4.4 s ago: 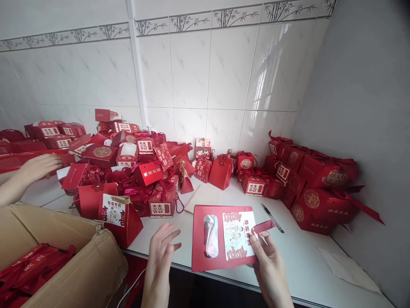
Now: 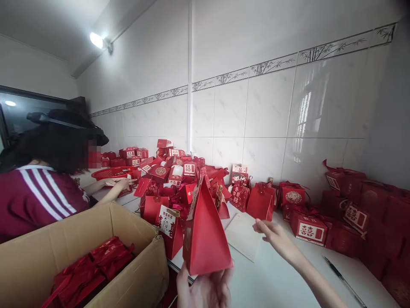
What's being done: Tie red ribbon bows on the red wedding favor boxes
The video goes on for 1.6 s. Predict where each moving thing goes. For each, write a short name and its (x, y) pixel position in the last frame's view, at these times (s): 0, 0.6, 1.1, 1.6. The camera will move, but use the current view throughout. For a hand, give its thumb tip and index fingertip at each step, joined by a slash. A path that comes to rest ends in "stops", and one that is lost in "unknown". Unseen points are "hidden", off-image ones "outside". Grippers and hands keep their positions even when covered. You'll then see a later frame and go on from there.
triangular red favor box with window and couple picture: (206, 231) (226, 214) (224, 214) (227, 232)
left hand: (192, 258)/(218, 256) (213, 232)/(232, 231) (209, 236)/(204, 208) (220, 252)/(198, 226)
right hand: (254, 217)/(253, 231) (255, 265)/(251, 263) (256, 266)/(252, 264) (243, 238)/(232, 228)

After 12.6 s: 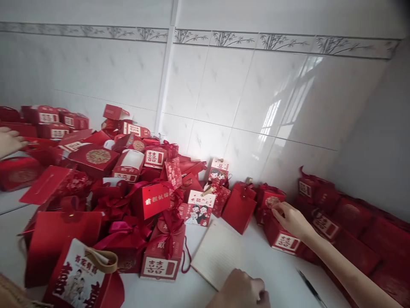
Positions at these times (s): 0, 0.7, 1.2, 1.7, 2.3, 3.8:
small red favor box with ribbon bow: (283, 236) (284, 236) (280, 237) (259, 257) (266, 270) (286, 271)
left hand: (270, 295)/(266, 292) (256, 289)/(258, 296) (257, 290)/(258, 295) (252, 284)/(252, 290) (242, 232)/(242, 236) (276, 273)/(265, 247)
right hand: (273, 209)/(273, 213) (273, 225)/(285, 230) (282, 238)/(286, 230) (265, 268)/(269, 247) outside/(273, 265) (299, 269)/(302, 274)

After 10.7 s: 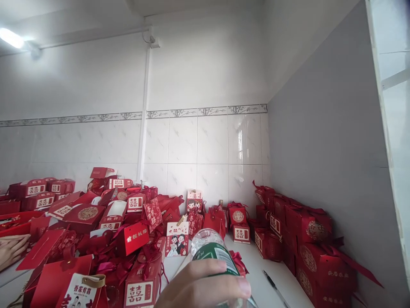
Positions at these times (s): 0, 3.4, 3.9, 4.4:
small red favor box with ribbon bow: (238, 264) (229, 270) (236, 277) (237, 280)

